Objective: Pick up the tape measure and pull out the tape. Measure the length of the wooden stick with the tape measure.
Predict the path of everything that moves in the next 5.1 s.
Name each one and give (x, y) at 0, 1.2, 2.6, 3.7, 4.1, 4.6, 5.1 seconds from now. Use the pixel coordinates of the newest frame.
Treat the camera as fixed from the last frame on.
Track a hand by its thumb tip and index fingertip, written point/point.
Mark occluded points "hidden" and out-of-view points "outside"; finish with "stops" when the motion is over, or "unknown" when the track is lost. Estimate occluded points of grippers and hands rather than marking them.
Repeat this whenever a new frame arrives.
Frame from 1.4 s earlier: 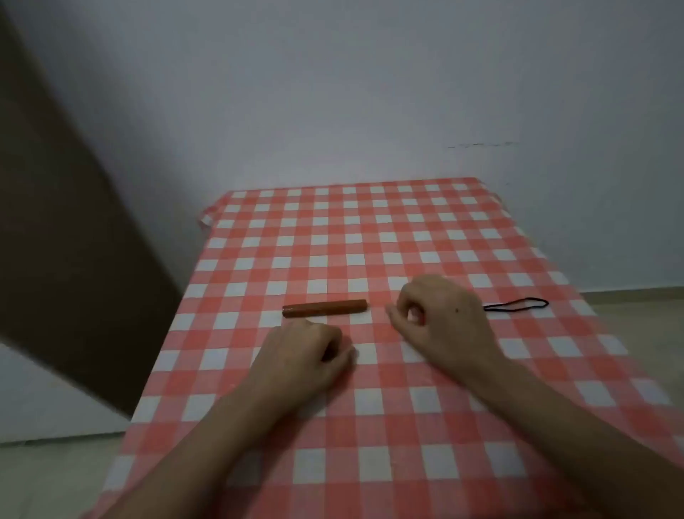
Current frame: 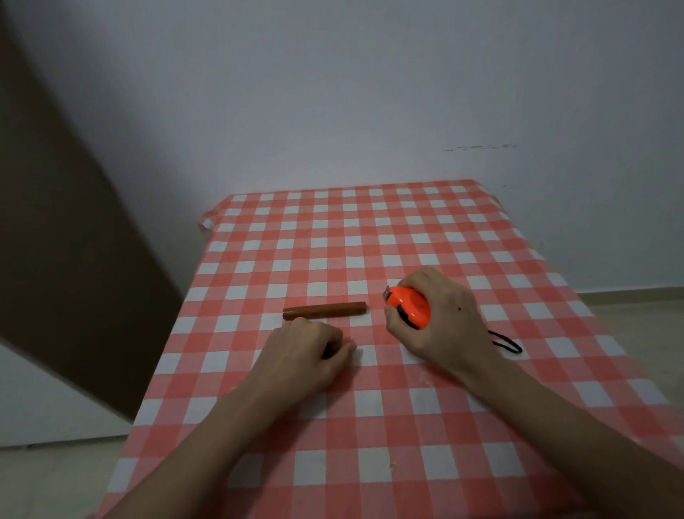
orange tape measure: (409, 306) (376, 332) (403, 294) (417, 270) (434, 266) (433, 268) (420, 287)
brown wooden stick: (325, 310) (325, 310) (325, 310) (324, 291) (316, 289) (316, 292) (321, 311)
left hand: (356, 340)/(332, 364) (352, 321)/(362, 303) (293, 304)/(290, 288) (282, 297)/(283, 273) (274, 293)/(276, 271) (275, 293)/(279, 270) (283, 312)/(287, 292)
right hand: (386, 308)/(397, 298) (350, 353)/(360, 291) (380, 310)/(389, 289) (389, 288)/(412, 252) (407, 281)/(430, 244) (408, 284)/(429, 246) (394, 305)/(412, 283)

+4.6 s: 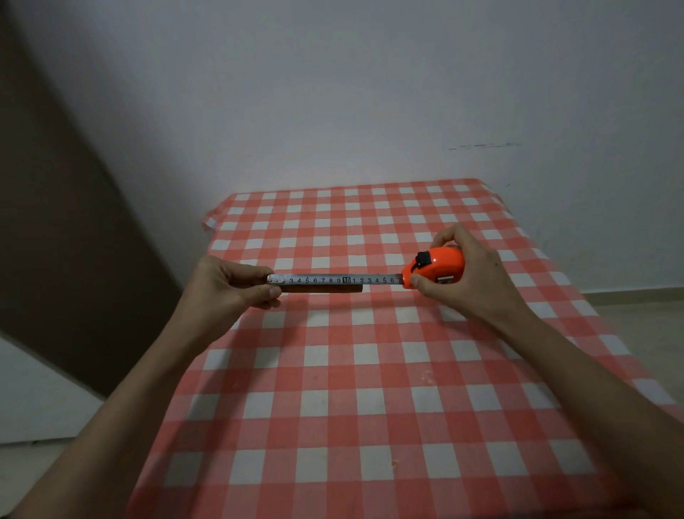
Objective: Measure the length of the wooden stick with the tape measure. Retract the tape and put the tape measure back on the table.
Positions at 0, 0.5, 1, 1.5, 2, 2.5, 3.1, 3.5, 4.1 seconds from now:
orange tape measure: (436, 265) (422, 285) (418, 284) (387, 316) (378, 322) (415, 293) (421, 292) (421, 288) (416, 295)
brown wooden stick: (318, 289) (323, 308) (322, 294) stops
left hand: (277, 291)/(281, 267) (285, 309)/(290, 290) (285, 298)/(280, 273) (332, 323)/(337, 298) (344, 333)/(353, 299) (330, 312)/(335, 301) (340, 328)/(346, 323) stops
right hand: (410, 282)/(432, 244) (397, 303)/(414, 281) (395, 300)/(411, 276) (364, 330)/(365, 307) (356, 323)/(353, 313) (394, 299)/(403, 285) (399, 294)/(416, 289) (398, 290)/(416, 281) (397, 301)/(414, 285)

